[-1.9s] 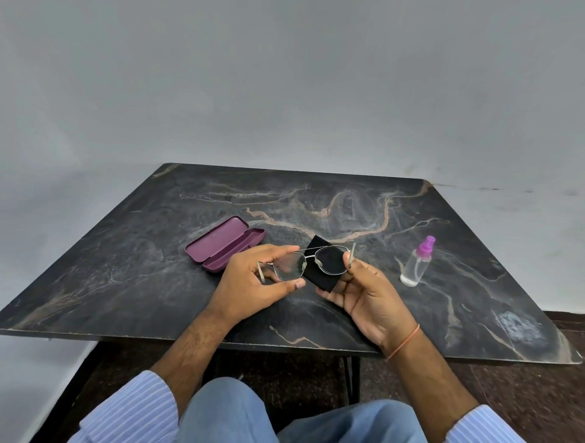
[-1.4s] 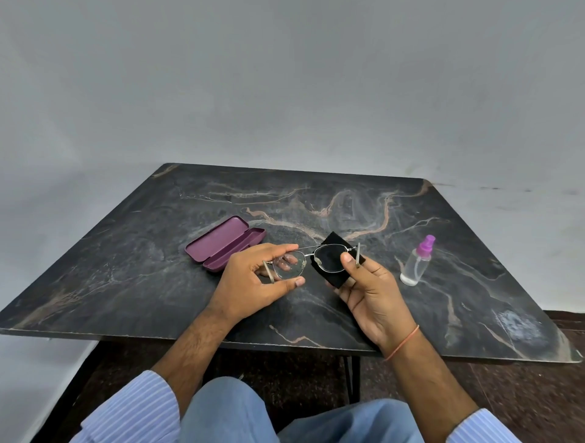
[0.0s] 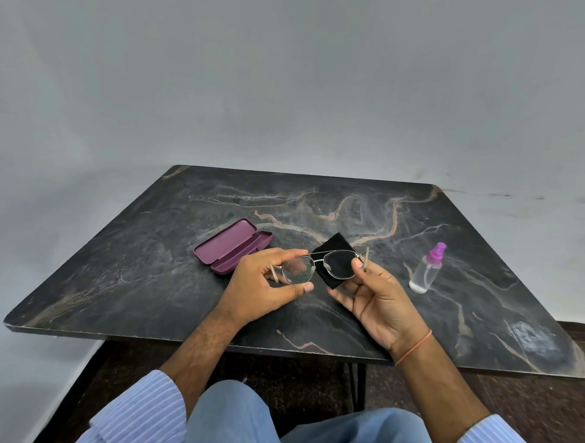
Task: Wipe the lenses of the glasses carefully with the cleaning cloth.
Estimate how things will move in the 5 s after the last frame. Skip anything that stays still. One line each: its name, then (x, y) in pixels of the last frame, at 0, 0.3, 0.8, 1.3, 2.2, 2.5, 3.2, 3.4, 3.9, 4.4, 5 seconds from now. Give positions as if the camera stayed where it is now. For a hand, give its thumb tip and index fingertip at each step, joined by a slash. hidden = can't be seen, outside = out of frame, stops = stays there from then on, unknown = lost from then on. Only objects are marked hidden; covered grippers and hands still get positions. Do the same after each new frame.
metal-framed glasses: (318, 264) (319, 265) (319, 264) (315, 262) (316, 262) (317, 263) (311, 250) (320, 255) stops
black cleaning cloth: (335, 261) (333, 261) (354, 259) (339, 277) (337, 274) (331, 267) (343, 268) (316, 273) (291, 268) (290, 268) (302, 272)
left hand: (308, 284)/(305, 248) (309, 285)/(305, 248) (309, 284)/(305, 247) (307, 282)/(302, 246) (307, 283)/(302, 248) (308, 285)/(304, 249) (306, 271)/(296, 236) (317, 279)/(305, 237) (311, 277)/(300, 239) stops
right hand: (351, 265)/(337, 257) (351, 263)/(335, 258) (352, 267)/(351, 255) (351, 262)/(335, 268) (351, 263)/(335, 264) (350, 263)/(332, 260) (352, 263)/(343, 258) (324, 269)/(313, 263) (310, 270)/(294, 269) (308, 275)/(301, 262) (314, 274)/(311, 260)

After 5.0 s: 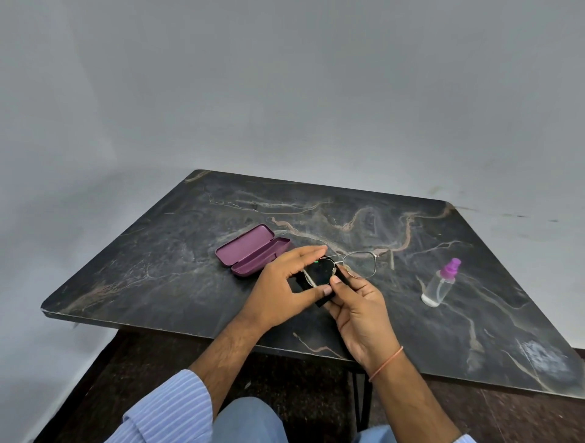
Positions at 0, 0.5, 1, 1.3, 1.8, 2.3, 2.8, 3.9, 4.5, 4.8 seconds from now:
black cleaning cloth: (320, 279) (326, 278) (317, 282) (319, 285) (333, 280) (331, 272) (320, 280) (341, 276) (326, 285) (330, 288)

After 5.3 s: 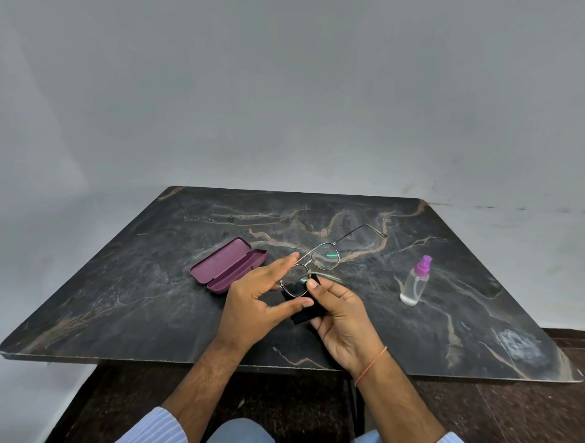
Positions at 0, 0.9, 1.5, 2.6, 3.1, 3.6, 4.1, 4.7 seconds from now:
metal-framed glasses: (310, 264) (298, 267) (306, 280) stops
black cleaning cloth: (305, 298) (364, 283) (316, 282) (317, 276) (322, 277) (322, 279) (317, 273) (320, 273)
left hand: (307, 302)/(291, 253) (296, 278)/(292, 252) (302, 291)/(301, 266) stops
right hand: (308, 285)/(300, 282) (365, 263)/(362, 265) (318, 284)/(313, 282) (320, 281)/(313, 275) (323, 283)/(316, 279) (323, 286)/(317, 284) (317, 280)/(309, 274) (321, 277)/(313, 271)

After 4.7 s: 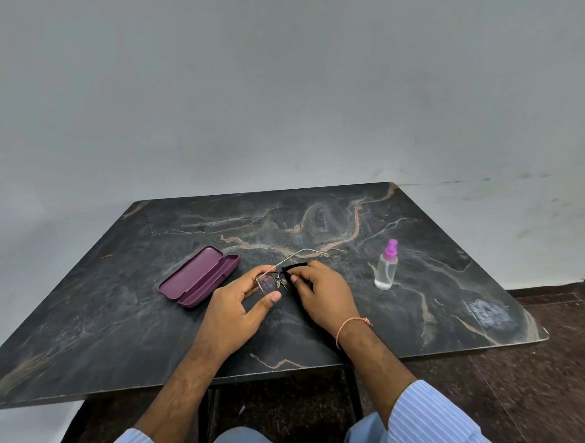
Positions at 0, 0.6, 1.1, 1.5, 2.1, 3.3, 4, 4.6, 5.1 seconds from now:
black cleaning cloth: (292, 270) (296, 277) (293, 274) (287, 271) (299, 273) (295, 276) (274, 279) (278, 279) (272, 276)
right hand: (294, 274)/(285, 269) (297, 277)/(292, 281) (295, 280)/(292, 284) (292, 276)/(285, 273) (301, 275)/(296, 279) (297, 285)/(294, 289) (283, 284)/(271, 286) (292, 269)/(273, 279) (288, 274)/(269, 279)

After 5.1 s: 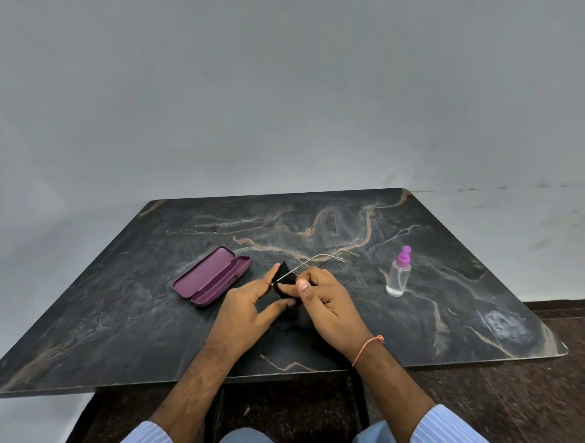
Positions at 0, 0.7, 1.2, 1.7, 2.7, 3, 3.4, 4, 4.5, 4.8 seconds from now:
black cleaning cloth: (284, 279) (289, 285) (291, 288) (289, 289) (288, 285) (286, 286) (288, 288) (289, 290) (288, 284) (284, 283)

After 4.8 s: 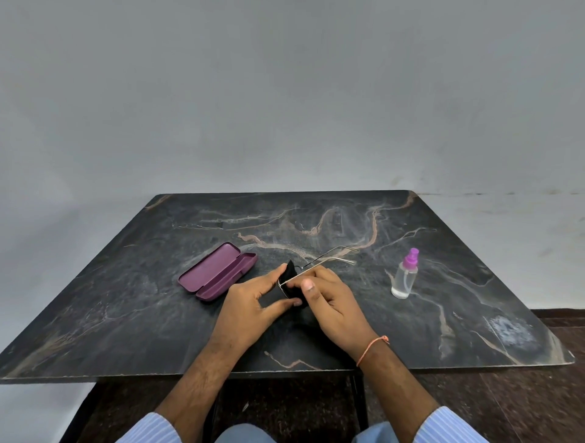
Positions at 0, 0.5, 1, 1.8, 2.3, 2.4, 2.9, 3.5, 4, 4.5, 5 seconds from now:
metal-framed glasses: (298, 276) (297, 276) (296, 276) (282, 267) (286, 261) (290, 264) (301, 270) (306, 273) stops
black cleaning cloth: (291, 280) (292, 284) (292, 287) (301, 298) (326, 280) (321, 278) (318, 268) (330, 275) (328, 278) (329, 275) (326, 269)
left hand: (298, 301)/(284, 260) (296, 302)/(282, 261) (298, 301)/(283, 260) (287, 287)/(271, 252) (271, 279)/(269, 259) (275, 282)/(274, 261) (286, 293)/(284, 261) (291, 301)/(285, 261) stops
right hand: (307, 275)/(287, 280) (309, 273)/(287, 281) (310, 273)/(288, 281) (305, 301)/(298, 282) (332, 287)/(328, 275) (330, 280)/(324, 274) (335, 267)/(322, 261) (339, 276)/(330, 267) (342, 275)/(330, 270) (341, 275)/(332, 265) (340, 276)/(329, 264)

